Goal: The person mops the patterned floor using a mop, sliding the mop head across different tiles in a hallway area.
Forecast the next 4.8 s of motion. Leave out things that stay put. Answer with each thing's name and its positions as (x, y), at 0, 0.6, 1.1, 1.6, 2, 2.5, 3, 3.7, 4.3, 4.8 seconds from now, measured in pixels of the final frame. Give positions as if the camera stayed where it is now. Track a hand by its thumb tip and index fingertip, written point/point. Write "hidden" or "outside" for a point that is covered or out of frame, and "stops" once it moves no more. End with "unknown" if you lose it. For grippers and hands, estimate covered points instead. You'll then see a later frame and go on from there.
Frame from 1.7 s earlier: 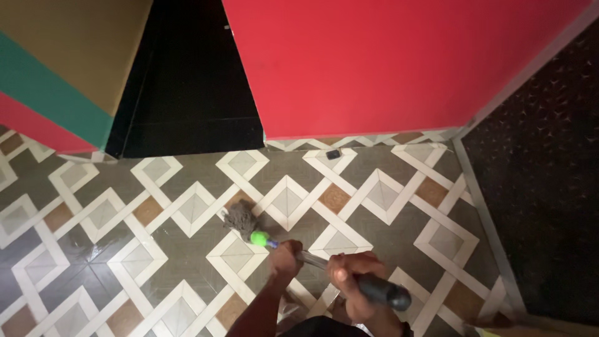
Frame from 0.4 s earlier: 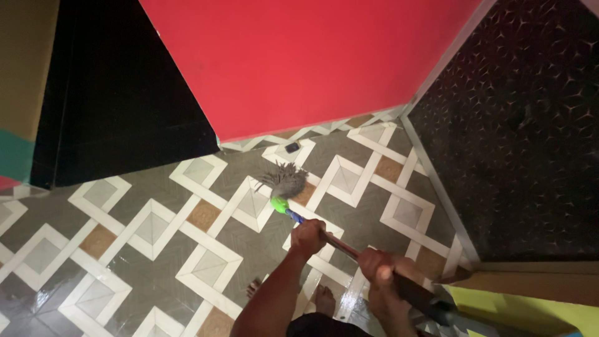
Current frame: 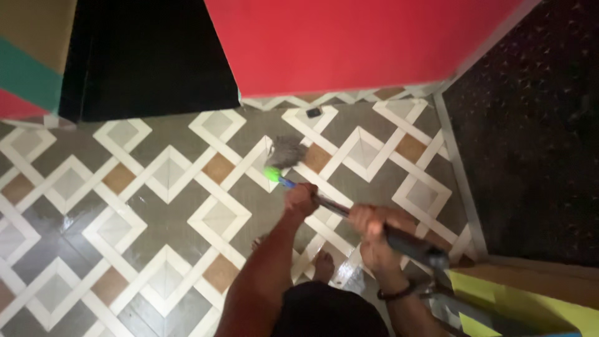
string mop with green and blue neck: (323, 201) (273, 230) (289, 235) (328, 208) (334, 243) (280, 211) (315, 229) (262, 228) (255, 194) (270, 201)
left hand: (314, 195)/(314, 193) (262, 229)/(261, 224) (277, 234)/(274, 230) (325, 196)/(320, 196) (329, 241)/(328, 235) (275, 203)/(274, 196) (315, 210)/(314, 205) (264, 223)/(262, 220) (274, 178)/(271, 181) (282, 193)/(278, 194)
right hand: (372, 227)/(370, 236) (319, 234)/(323, 245) (345, 226)/(338, 247) (367, 255)/(355, 273) (351, 252)/(346, 265) (344, 236)/(330, 248) (358, 296)/(344, 308) (309, 228)/(311, 243) (207, 248)/(239, 250) (299, 253)/(301, 261)

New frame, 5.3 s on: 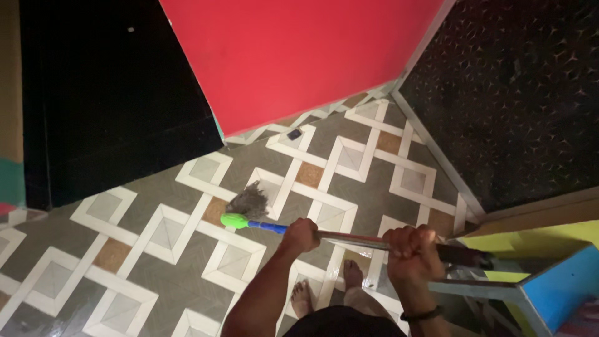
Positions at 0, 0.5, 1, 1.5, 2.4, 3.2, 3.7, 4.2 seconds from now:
string mop with green and blue neck: (326, 235) (307, 254) (308, 225) (303, 254) (323, 277) outside outside outside
left hand: (317, 239)/(315, 235) (300, 258)/(300, 256) (307, 222)/(306, 223) (299, 259)/(297, 257) (320, 271)/(316, 268) outside outside outside
right hand: (435, 230)/(418, 249) (416, 223)/(397, 243) (414, 253)/(402, 269) (410, 231)/(397, 255) (443, 309)/(427, 328) outside outside outside

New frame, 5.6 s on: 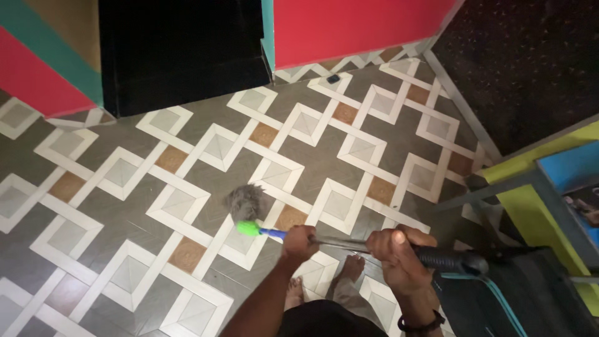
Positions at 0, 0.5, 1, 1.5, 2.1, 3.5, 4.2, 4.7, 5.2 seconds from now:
string mop with green and blue neck: (322, 240) (330, 220) (328, 221) (328, 225) (328, 226) (360, 174) (388, 156) (372, 180) (388, 179)
left hand: (315, 241)/(312, 239) (324, 219)/(321, 217) (326, 214)/(316, 218) (324, 215)/(314, 218) (325, 218)/(317, 220) (339, 175)/(340, 172) (364, 163)/(362, 161) (358, 195)/(354, 192) (380, 190)/(379, 187)
right hand: (399, 233)/(397, 258) (410, 254)/(399, 269) (390, 263)/(392, 273) (381, 266)/(389, 274) (390, 270)/(393, 277) (458, 195)/(442, 197) (493, 130)/(487, 143) (503, 133)/(482, 159) (500, 146)/(484, 167)

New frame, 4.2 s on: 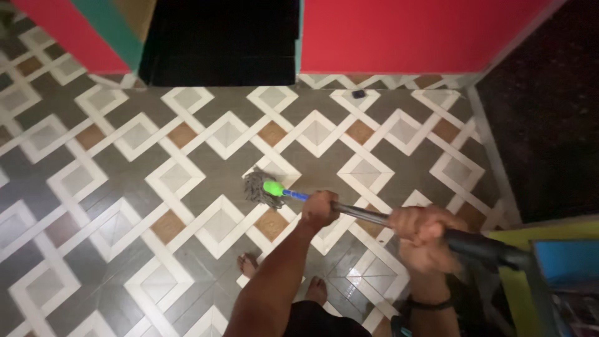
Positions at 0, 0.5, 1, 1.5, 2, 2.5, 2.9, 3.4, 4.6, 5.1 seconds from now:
string mop with green and blue neck: (343, 208) (320, 227) (341, 233) (316, 223) (338, 219) (307, 231) (340, 232) (331, 210) (305, 241) (311, 239)
left hand: (335, 203)/(335, 201) (312, 236)/(312, 230) (338, 239)/(340, 235) (314, 231)/(316, 227) (336, 224)/(336, 218) (306, 232)/(304, 230) (339, 233)/(335, 228) (333, 212)/(328, 208) (299, 235)/(298, 230) (302, 238)/(296, 236)
right hand: (433, 232)/(427, 243) (469, 237)/(433, 257) (461, 251)/(436, 267) (455, 227)/(416, 251) (478, 263)/(441, 273) (408, 255)/(400, 268) (457, 221)/(439, 244) (448, 221)/(429, 244) (378, 271)/(366, 277) (358, 239)/(358, 256)

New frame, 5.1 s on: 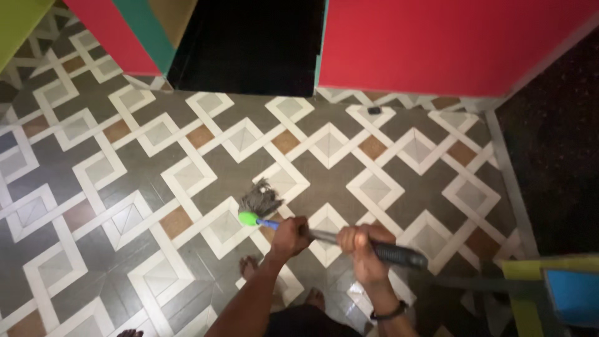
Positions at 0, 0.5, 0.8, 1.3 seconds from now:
string mop with green and blue neck: (316, 234) (319, 222) stops
left hand: (310, 234)/(304, 231) (324, 220)/(312, 226) stops
right hand: (359, 235)/(358, 253) (356, 219)/(358, 239) (359, 223)/(360, 241) (354, 222)/(356, 241)

